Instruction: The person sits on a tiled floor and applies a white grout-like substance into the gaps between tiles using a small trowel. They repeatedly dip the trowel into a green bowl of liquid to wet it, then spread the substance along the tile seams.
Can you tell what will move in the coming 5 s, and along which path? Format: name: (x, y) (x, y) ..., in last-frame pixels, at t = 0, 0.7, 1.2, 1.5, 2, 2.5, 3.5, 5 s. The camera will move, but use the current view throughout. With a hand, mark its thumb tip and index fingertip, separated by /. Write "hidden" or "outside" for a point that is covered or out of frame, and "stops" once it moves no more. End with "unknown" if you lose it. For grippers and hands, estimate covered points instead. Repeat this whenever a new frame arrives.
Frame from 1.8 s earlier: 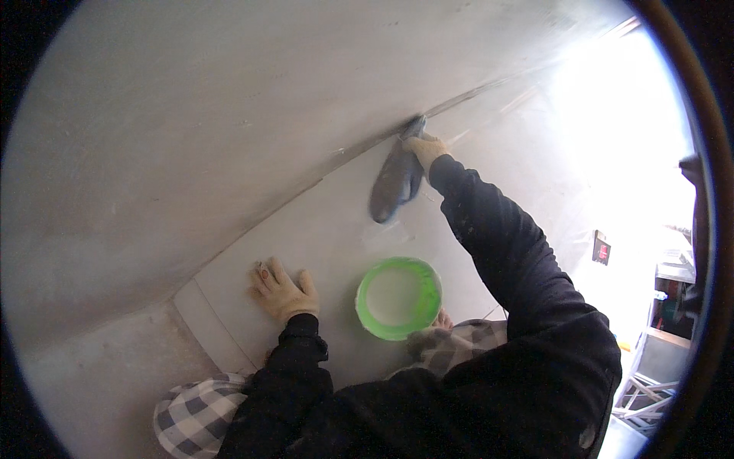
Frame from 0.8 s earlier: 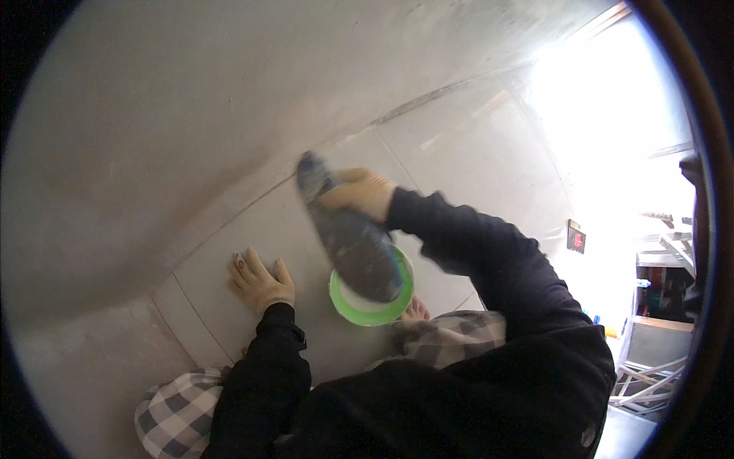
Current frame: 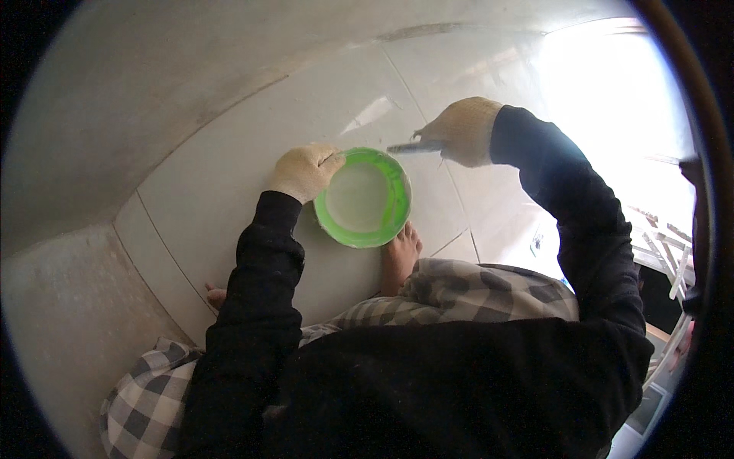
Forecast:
flip-flop with blue strap: (442, 145) (433, 174) (401, 134) (391, 128) (429, 170) (429, 77) (397, 65) (401, 124)
green plastic bowl: (362, 197) (328, 186) (335, 188) (333, 187) (321, 189) (318, 219) (318, 219) (319, 184)
left hand: (338, 160)/(333, 154) (294, 145)/(296, 142) (306, 137)/(295, 139) (304, 136)/(295, 137) (286, 154)/(280, 160) (232, 194)/(213, 194) (227, 239)/(199, 229) (276, 147)/(273, 160)
right hand: (451, 145)/(442, 144) (419, 157)/(399, 135) (403, 137)/(376, 134) (382, 150)/(361, 153) (414, 160)/(390, 155) (426, 84)/(403, 70) (371, 82)/(357, 78) (400, 164)/(372, 170)

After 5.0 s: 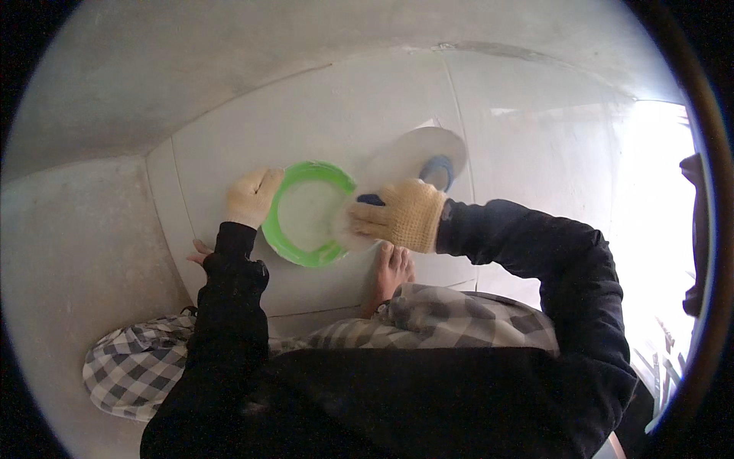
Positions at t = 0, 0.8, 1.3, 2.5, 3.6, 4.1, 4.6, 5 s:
flip-flop with blue strap: (401, 184) (390, 199) (401, 230) (460, 168) (546, 95) (526, 84) (529, 133) (532, 105)
green plastic bowl: (312, 215) (313, 220) (313, 222) (300, 241) (299, 249) stops
left hand: (277, 174)/(276, 182) (302, 162)/(280, 173) (295, 163)/(275, 175) (260, 208)/(255, 224) (242, 210)/(216, 197) (240, 214)/(214, 201) (243, 221)/(217, 209) (254, 222)/(226, 210)
right hand: (384, 226)/(353, 225) (384, 203)/(375, 201) (367, 239)/(365, 230) (451, 165)/(437, 136) (527, 91)/(508, 78) (506, 83)/(491, 70) (537, 107)/(533, 98) (526, 103)/(513, 82)

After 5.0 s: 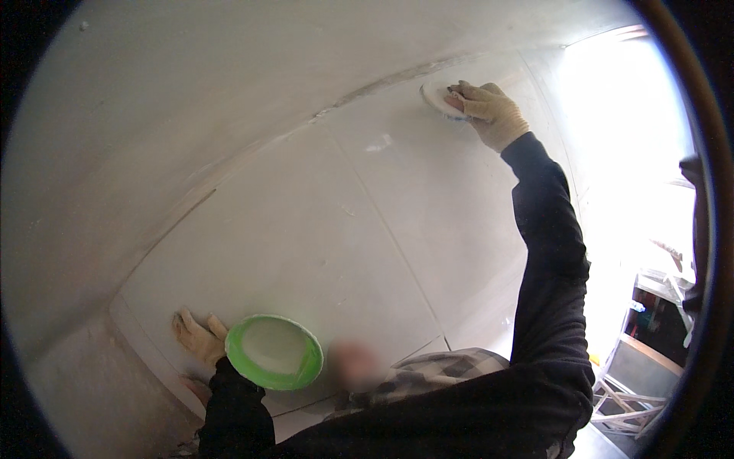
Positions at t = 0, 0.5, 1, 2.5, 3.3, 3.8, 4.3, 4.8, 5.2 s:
flip-flop with blue strap: (473, 111) (501, 93) (502, 119) (406, 170) (430, 126) (472, 125) (330, 224) (461, 92) (290, 190)
left hand: (228, 321)/(198, 318) (225, 318)/(196, 316) (212, 313)/(183, 308) (215, 300)/(187, 297) (210, 306)/(188, 301) (205, 313)/(185, 308) (206, 308)/(185, 303) (205, 317)/(184, 314) (211, 314)/(185, 310)
right hand: (465, 111)/(444, 92) (485, 89)/(469, 73) (491, 96)/(497, 95) (409, 197)/(382, 145) (420, 102)/(423, 103) (468, 92)/(469, 94) (321, 178)/(323, 168) (475, 73)/(471, 75) (296, 161)/(303, 158)

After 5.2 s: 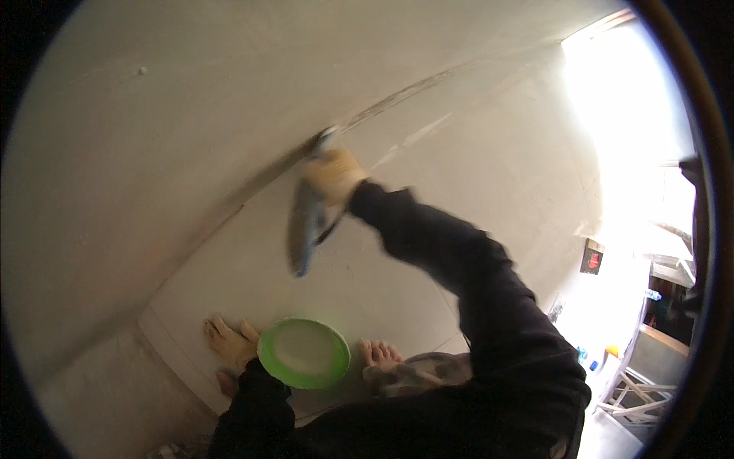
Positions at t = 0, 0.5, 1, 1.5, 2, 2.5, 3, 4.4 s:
flip-flop with blue strap: (310, 204) (454, 199) (436, 198) (424, 214) (312, 221) (288, 219) (487, 149) (432, 219)
left hand: (238, 324)/(213, 321) (245, 313)/(215, 307) (249, 304)/(218, 300) (257, 298)/(226, 294) (250, 304)/(219, 300) (247, 317)/(215, 312) (252, 307)/(221, 303) (257, 291)/(228, 286)
right hand: (314, 177)/(320, 173) (437, 169)/(442, 173) (417, 184)/(423, 139) (411, 225)/(394, 181) (303, 235)/(266, 228) (285, 234)/(256, 229) (467, 142)/(455, 111) (412, 222)/(400, 205)

